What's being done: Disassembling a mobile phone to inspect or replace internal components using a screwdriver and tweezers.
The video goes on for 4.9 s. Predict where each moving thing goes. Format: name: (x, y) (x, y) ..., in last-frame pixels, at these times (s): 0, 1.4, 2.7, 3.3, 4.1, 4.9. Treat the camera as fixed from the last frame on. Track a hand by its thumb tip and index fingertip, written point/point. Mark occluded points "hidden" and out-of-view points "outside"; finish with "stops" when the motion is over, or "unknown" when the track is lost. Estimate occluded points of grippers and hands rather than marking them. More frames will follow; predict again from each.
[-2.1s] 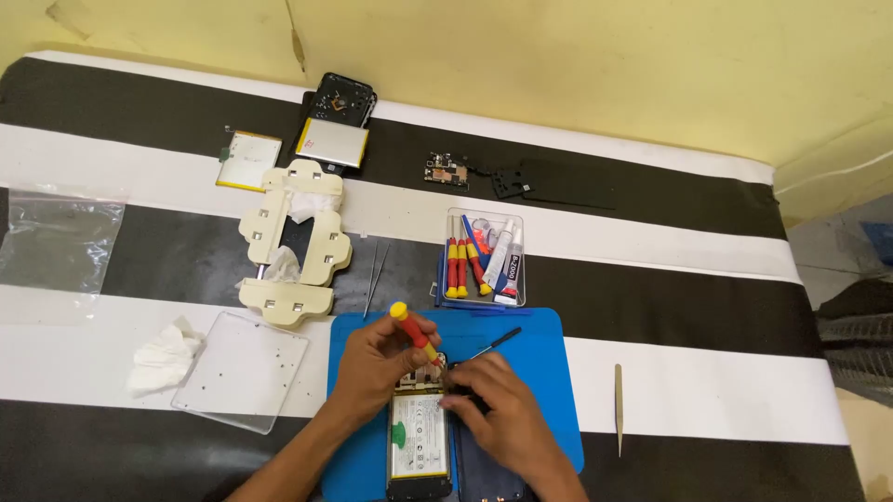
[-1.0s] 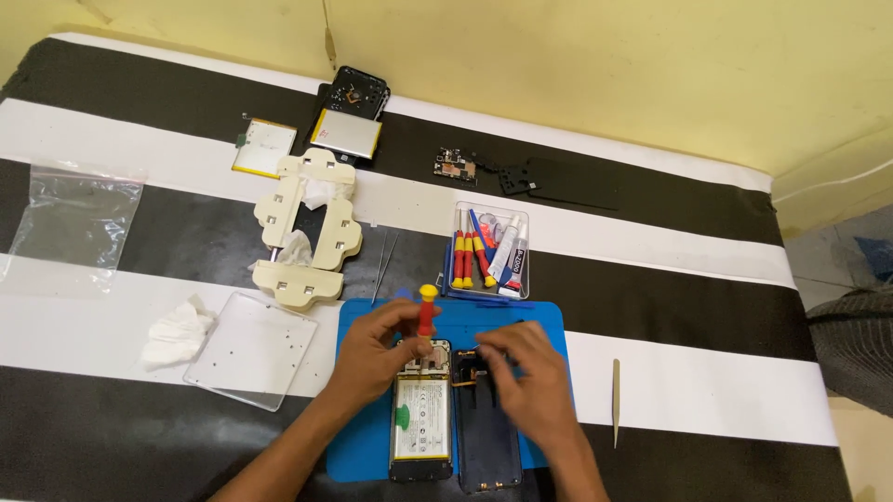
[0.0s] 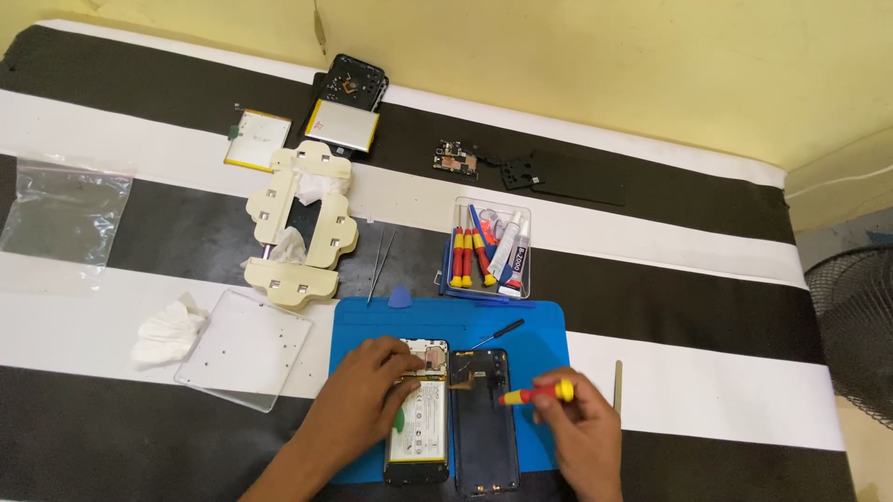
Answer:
red and yellow screwdriver: (530, 396) (481, 358) (460, 367) (452, 356) stops
left hand: (418, 386)/(423, 363) (425, 386)/(439, 362) (431, 370)/(451, 360) (453, 359)/(439, 362) (457, 357)/(472, 317) (448, 350)/(469, 307)
right hand: (540, 396)/(535, 385) (483, 364)/(508, 344) (465, 371)/(454, 359) (454, 362)/(450, 353) (463, 361)/(460, 348) (461, 362)/(458, 351)

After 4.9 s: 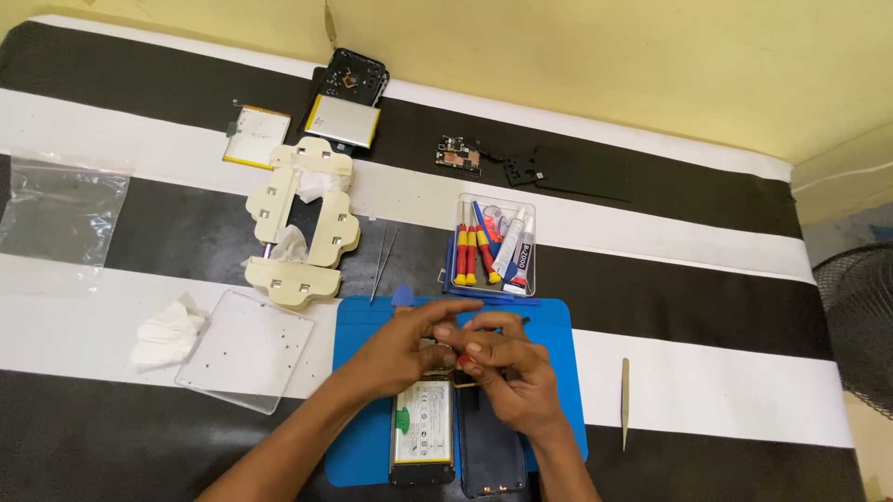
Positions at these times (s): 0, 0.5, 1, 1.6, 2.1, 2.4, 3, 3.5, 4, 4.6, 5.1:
red and yellow screwdriver: (465, 361) (463, 359) (466, 358) (465, 356) (466, 354) (468, 353) (555, 369) (533, 343) stops
left hand: (456, 350)/(477, 306) (458, 362)/(479, 298) (464, 370)/(479, 300) (466, 368)/(479, 321) (474, 386)/(482, 332) (470, 377)/(479, 322) (435, 323)/(446, 301) (439, 330)/(454, 309) (441, 332)/(457, 313) (434, 327)/(449, 306) (417, 316)/(430, 294)
right hand: (472, 363)/(469, 352) (469, 363)/(465, 344) (473, 362)/(468, 344) (471, 362)/(468, 343) (475, 357)/(471, 340) (474, 357)/(472, 338) (548, 332)/(541, 316) (450, 378)/(446, 369) (448, 375)/(443, 368) (447, 395)/(445, 386) (603, 352)/(612, 356)

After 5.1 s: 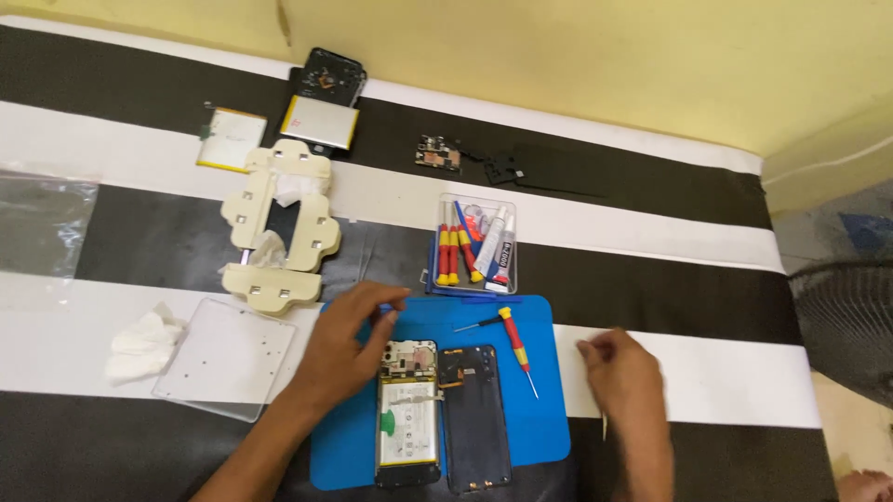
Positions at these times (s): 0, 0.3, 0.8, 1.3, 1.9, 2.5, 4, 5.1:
flat metal tweezers: (606, 403) (608, 399) (503, 349) (467, 343) (563, 369) (573, 373) (569, 384) (569, 384)
thin silver metal bracket: (416, 399) (416, 399) (416, 399) (416, 399) (421, 399) (419, 397) (410, 412) (459, 414)
left hand: (395, 317)/(408, 294) (378, 348)/(388, 322) (380, 397)/(389, 370) (380, 396)/(386, 368) (380, 415)/(401, 403) (394, 428)/(402, 395) (378, 435)/(378, 418) (379, 426)/(392, 409)
right hand: (581, 344)/(590, 348) (611, 381)/(615, 399) (514, 361)/(514, 324) (480, 350)/(489, 350) (565, 368)/(574, 344) (560, 384)/(578, 360) (443, 415)/(432, 400) (478, 439)/(479, 416)

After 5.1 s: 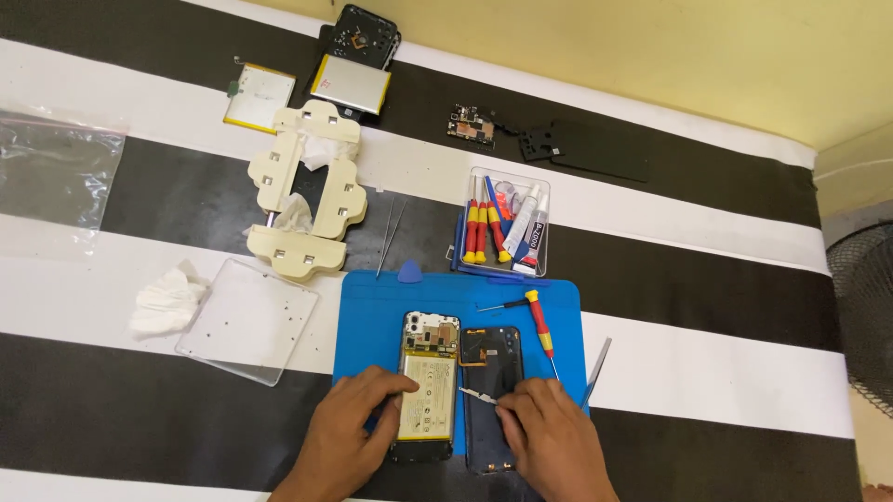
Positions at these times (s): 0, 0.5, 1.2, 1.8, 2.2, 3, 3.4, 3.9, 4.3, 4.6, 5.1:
flat metal tweezers: (597, 370) (597, 370) (597, 370) (597, 370) (597, 370) (594, 374) (613, 365) (502, 325) (491, 326) (493, 324) (504, 324)
opened phone body with circuit board: (426, 386) (433, 361) (406, 367) (402, 363) (405, 362) (414, 368) stops
phone battery with green pull tab: (427, 397) (420, 389) (408, 377) (413, 385) (414, 388) (422, 394) (427, 392) stops
left hand: (399, 402)/(412, 386) (445, 402)/(465, 381) (404, 396)/(398, 332) (388, 402)/(375, 346) (384, 396)/(374, 345) (399, 389)/(390, 332) (422, 404)/(397, 330) (421, 402)/(401, 330) stops
right hand: (496, 423)/(498, 400) (482, 416)/(491, 397) (401, 443)/(414, 384) (410, 436)/(417, 413) (416, 434)/(433, 391) (593, 357)/(609, 378) (614, 368)/(609, 376) (491, 329)/(488, 325) (484, 327)/(478, 320) (485, 330)/(480, 322) (493, 329)/(489, 325)

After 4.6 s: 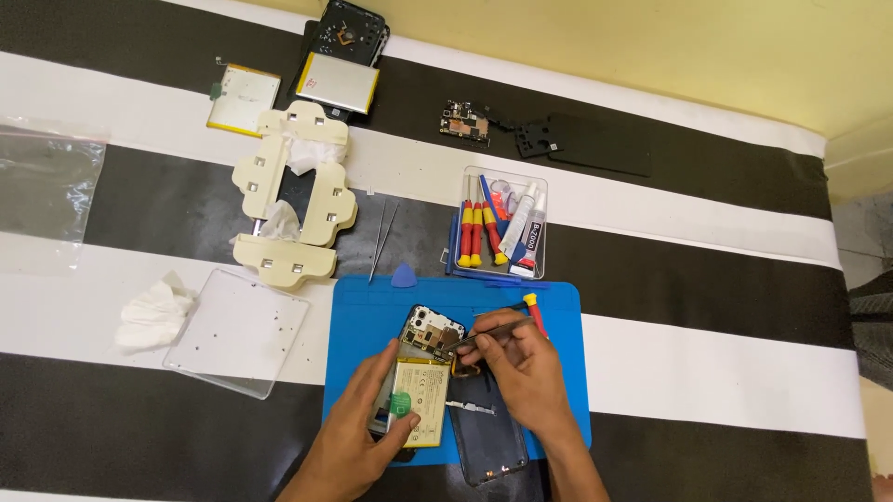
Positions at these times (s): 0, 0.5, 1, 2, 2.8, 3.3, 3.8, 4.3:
flat metal tweezers: (488, 333) (500, 334) (506, 345) (545, 339) (498, 380) (490, 369) (419, 304) (384, 293)
phone battery with green pull tab: (420, 403) (419, 405) (420, 405) (414, 402) (419, 421) stops
left hand: (417, 412)/(399, 338) (416, 411)/(398, 338) (417, 412)/(398, 337) (410, 408)/(382, 337) (477, 395)/(480, 398) (477, 396)/(481, 389) (427, 328)/(431, 304) (392, 307)/(402, 291)
right hand: (481, 338)/(476, 329) (489, 337)/(485, 332) (499, 345)/(495, 342) (540, 334)/(538, 331) (483, 377)/(474, 350) (477, 375)/(467, 354) (539, 312)/(538, 304) (461, 283)/(455, 269)

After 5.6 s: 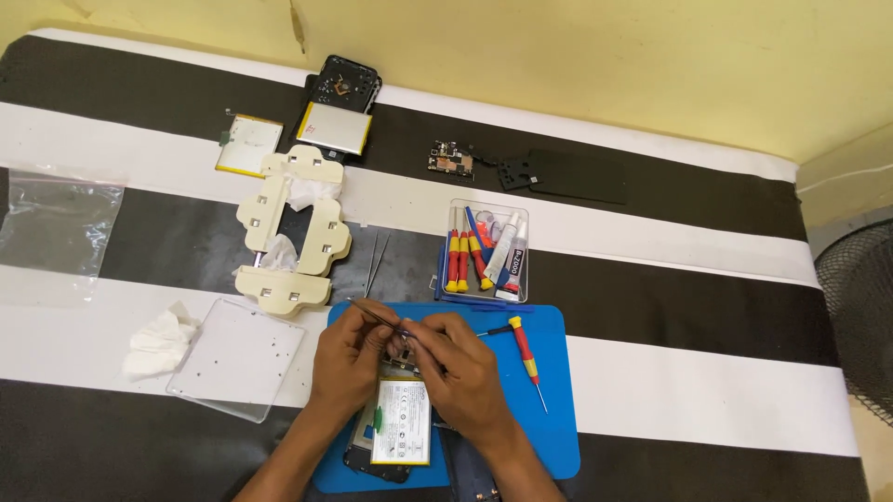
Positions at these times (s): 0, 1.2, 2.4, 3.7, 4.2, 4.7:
flat metal tweezers: (380, 318) (306, 318) (380, 342) (470, 346) (450, 318) (449, 325)
blue triangular pry pick: (405, 333) hidden (597, 345) stops
left hand: (387, 323)/(396, 324) (320, 309)/(327, 321) (400, 346)/(405, 337) (398, 423)/(389, 395) (404, 415)/(396, 372) (403, 414)/(400, 375)
right hand: (412, 344)/(405, 318) (403, 387)/(402, 333) (434, 380)/(435, 364) (448, 361)/(446, 356) (434, 334)/(432, 336) (431, 338)/(430, 337)

